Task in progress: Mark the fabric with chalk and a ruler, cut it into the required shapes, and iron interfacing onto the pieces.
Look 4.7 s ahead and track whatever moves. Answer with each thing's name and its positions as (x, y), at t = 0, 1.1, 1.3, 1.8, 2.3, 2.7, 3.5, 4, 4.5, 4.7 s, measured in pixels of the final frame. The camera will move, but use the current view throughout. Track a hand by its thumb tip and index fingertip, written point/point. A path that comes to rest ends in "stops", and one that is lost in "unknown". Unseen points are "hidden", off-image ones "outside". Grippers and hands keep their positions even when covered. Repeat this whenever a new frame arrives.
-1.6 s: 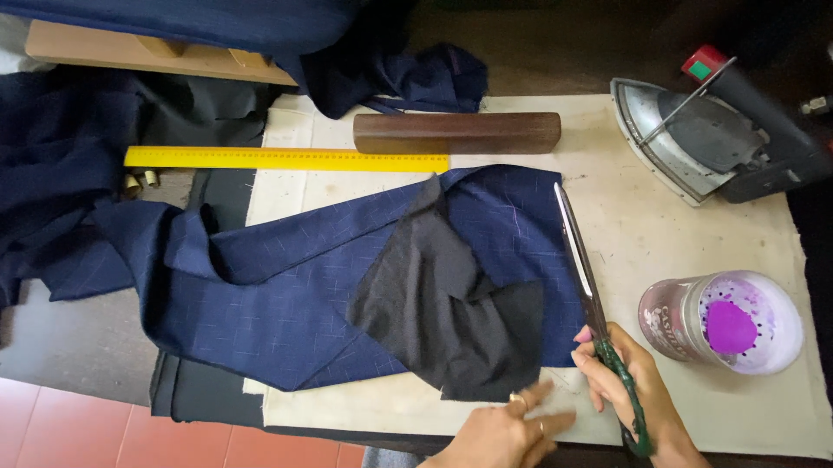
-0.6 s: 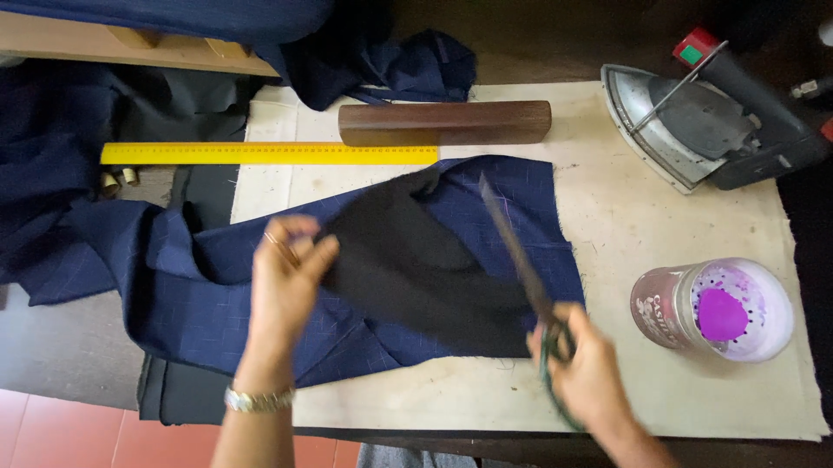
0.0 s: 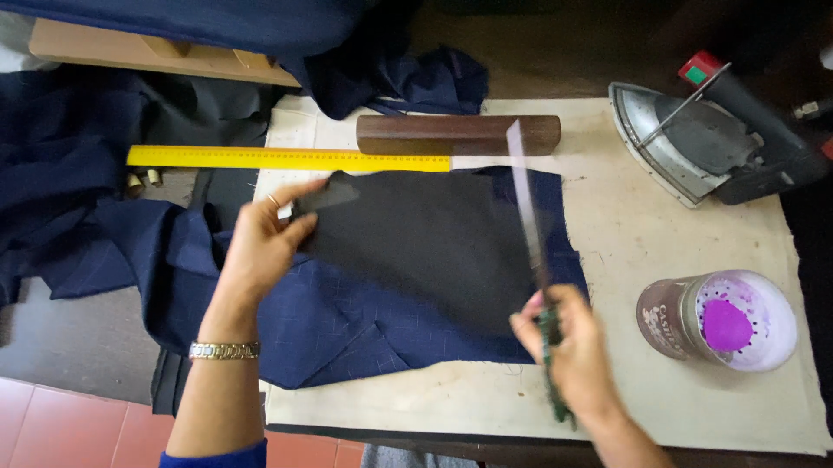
green-handled tailor's scissors: (541, 283) (537, 299) (501, 258) (513, 260) (476, 246) (511, 210) (480, 296) (508, 202) (538, 292) (536, 305)
large black interfacing piece: (423, 241) (349, 266) (338, 262) (396, 295) (388, 287) (379, 255) (373, 288) (380, 256) stops
left hand: (317, 219)/(323, 181) (289, 269)/(262, 246) (398, 335)/(391, 318) (400, 293)/(390, 280) (336, 218)/(331, 216) (292, 191)/(283, 183) (271, 305)/(288, 298) (300, 215)/(287, 165) (294, 279)/(276, 279) (293, 291)/(284, 296)
right hand: (515, 319)/(530, 305) (517, 328)/(526, 326) (479, 287)/(486, 278) (489, 282)/(498, 269) (477, 273)/(482, 245) (499, 245)/(507, 230) (481, 328)/(480, 307) (501, 237)/(506, 222) (519, 315)/(527, 311) (515, 324)/(520, 320)

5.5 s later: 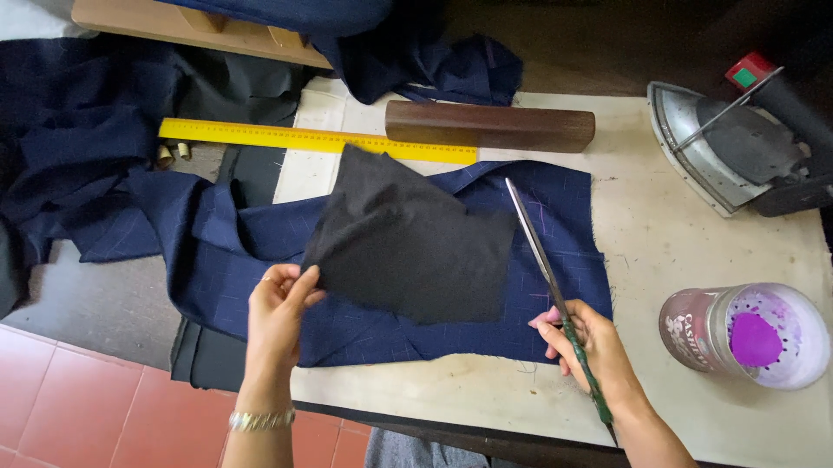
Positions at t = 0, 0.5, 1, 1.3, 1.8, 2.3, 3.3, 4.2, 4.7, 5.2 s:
green-handled tailor's scissors: (561, 307) (552, 296) (592, 281) (621, 304) (574, 271) (509, 211) (529, 255) (599, 378) (620, 415) (596, 401)
large black interfacing piece: (410, 244) (348, 268) (481, 246) (506, 286) (428, 288) (433, 287) (432, 236) (419, 294) (415, 290) (415, 287)
left hand: (311, 272)/(299, 275) (266, 300)/(236, 299) (497, 317)/(498, 222) (424, 310)/(449, 217) (369, 275)/(373, 232) (376, 249)/(397, 232) (352, 320)/(376, 315) (529, 355)/(526, 326) (543, 345)/(528, 331) (518, 334)/(513, 333)
right hand: (538, 327)/(544, 323) (529, 315)/(535, 312) (557, 296)/(569, 295) (601, 313)/(600, 304) (544, 287)/(557, 277) (497, 237)/(500, 214) (517, 299)/(527, 286) (595, 412)/(598, 416) (642, 455)/(619, 456) unknown

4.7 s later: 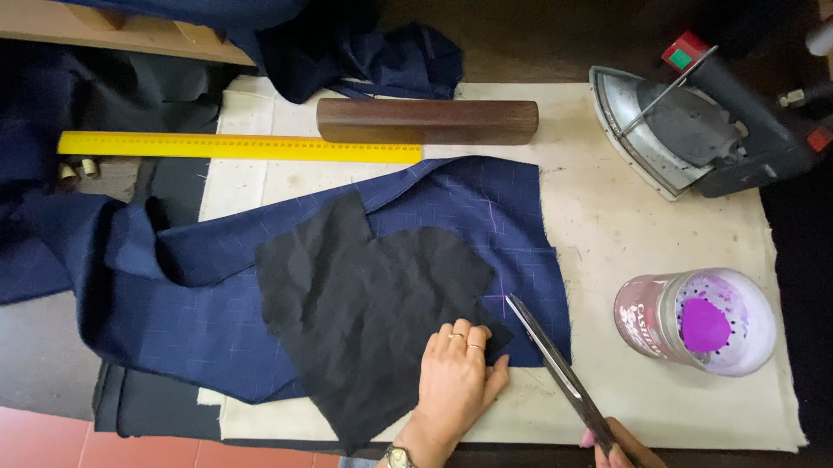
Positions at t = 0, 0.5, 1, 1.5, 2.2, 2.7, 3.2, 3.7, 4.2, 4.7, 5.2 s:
green-handled tailor's scissors: (586, 409) (562, 398) (537, 387) (529, 371) (529, 369) (531, 369) (530, 368) (529, 367) (528, 367) (526, 362) (508, 343)
left hand: (501, 355)/(485, 342) (475, 346)/(470, 346) stops

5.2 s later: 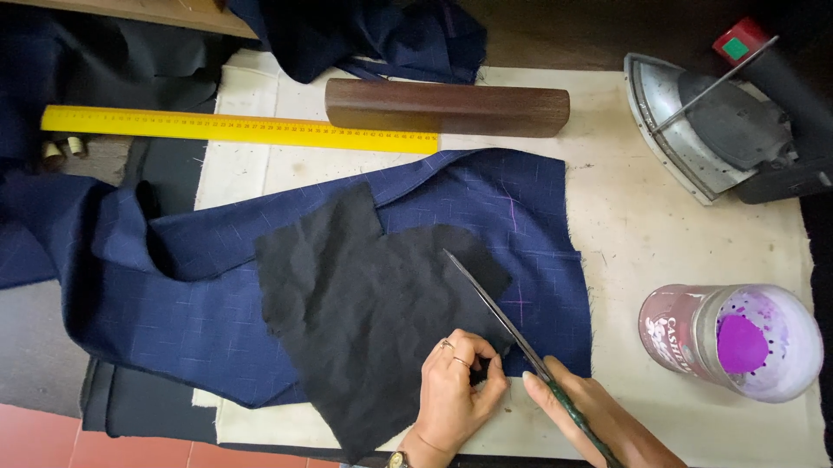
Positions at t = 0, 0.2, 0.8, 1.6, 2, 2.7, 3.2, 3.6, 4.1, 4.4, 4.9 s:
green-handled tailor's scissors: (528, 351) (530, 353) (507, 329) (656, 351) (643, 363) (608, 381) (585, 386) (568, 417) (554, 411) (542, 403) (570, 387)
large black interfacing piece: (371, 309) (371, 309) (371, 308) (264, 216) (231, 175) stops
small black interfacing patch: hidden hidden hidden (475, 245) (482, 242) (458, 320) (460, 318) (464, 313) (454, 315) (454, 319) (455, 324)
left hand: (494, 359)/(489, 363) (494, 359)/(487, 361) (496, 357)/(488, 360) (205, 180)/(190, 183) (478, 256)/(455, 237) (415, 345)/(416, 349) (451, 291)/(459, 291) (438, 345)/(453, 324) (439, 368)/(453, 337) (437, 367)/(450, 337) (440, 358)/(449, 334)
right hand: (526, 376)/(547, 401) (527, 377)/(551, 403) (498, 339)/(496, 359) (663, 362)/(647, 362) (635, 386)/(624, 404) (601, 407)/(606, 424) (587, 425)/(584, 433) (586, 448)/outside (567, 440)/(559, 463) (547, 433)/(534, 426) (578, 426)/(576, 445)

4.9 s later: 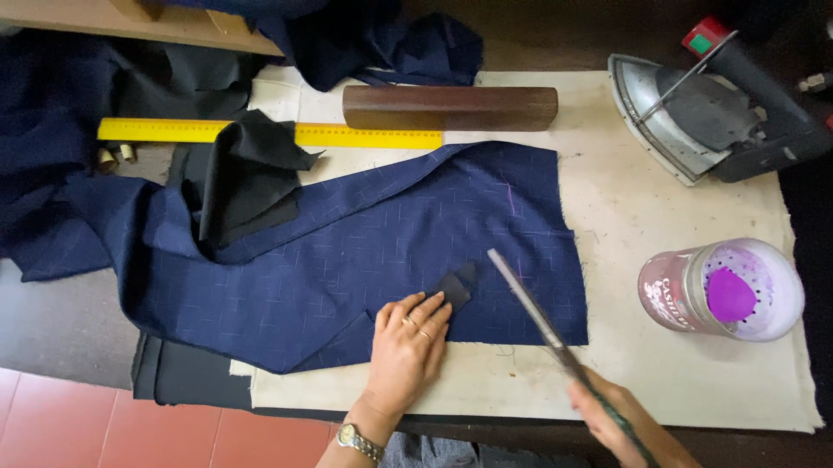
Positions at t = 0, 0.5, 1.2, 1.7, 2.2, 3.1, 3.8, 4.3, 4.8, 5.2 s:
green-handled tailor's scissors: (562, 354) (600, 367) (564, 379) (566, 375) (564, 348) (632, 291) (621, 278) stops
small black interfacing patch: (453, 290) (456, 293) (458, 241) (477, 242) (502, 258) (451, 268) (433, 284) (505, 279) (519, 291) (494, 289)
tiny black triangular offcut: (469, 272) (469, 272) (469, 272) (469, 272) (469, 272) (469, 272) (651, 306) (815, 336) (761, 341) (761, 341)
left hand: (442, 324)/(450, 303) (453, 285)/(451, 273) (450, 245)/(436, 240) (465, 252)/(452, 247) (490, 275)/(475, 264) (434, 281)/(421, 269) (415, 295)/(407, 284) (480, 284)/(473, 271) (497, 290)/(497, 281) (480, 278)/(482, 274)
right hand: (571, 389)/(571, 408) (607, 395)/(601, 421) (618, 414)/(550, 427) (614, 404)/(548, 418) (621, 369)/(548, 397) (615, 325)/(648, 299) (485, 300)/(469, 277) outside (730, 331)/(725, 324) (481, 285)/(473, 280)

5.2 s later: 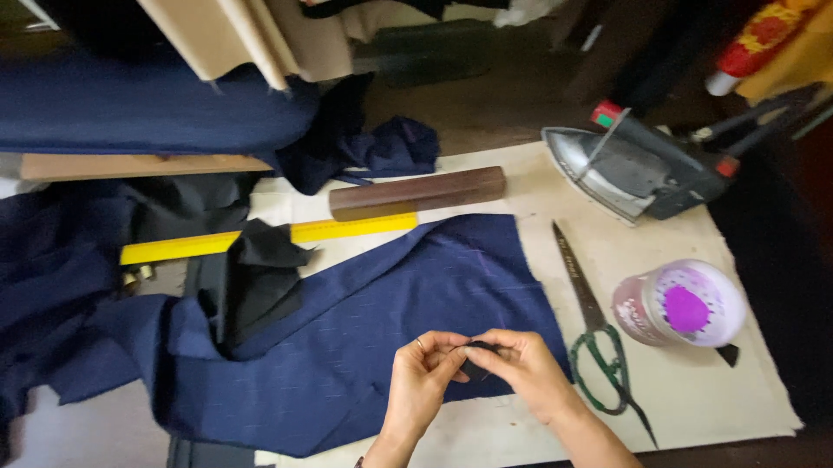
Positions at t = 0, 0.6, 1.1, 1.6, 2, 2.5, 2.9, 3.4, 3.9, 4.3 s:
small black interfacing patch: (478, 359) (532, 235) (536, 336) (500, 330) (480, 296) (450, 293) (444, 302) (429, 302) stops
chalk-marked navy fabric panel: (358, 331) (355, 328) (357, 338) (335, 402) (326, 371) (325, 355) stops
left hand: (466, 348)/(468, 343) (360, 292)/(327, 259) (331, 373)/(322, 371) (320, 402)/(326, 367) (300, 315)/(299, 306) (436, 335)/(432, 295) (420, 303)/(418, 286) (423, 311)/(429, 307) (426, 313)/(433, 316) (435, 314)/(436, 313)
right hand: (468, 354)/(461, 350) (527, 240)/(532, 234) (524, 335)/(528, 342) (495, 333)/(499, 330) (464, 297)/(470, 298) (449, 283)/(450, 279) (449, 299)/(445, 290) (428, 321)/(429, 308) (435, 319)/(434, 320) (436, 321)/(428, 323)

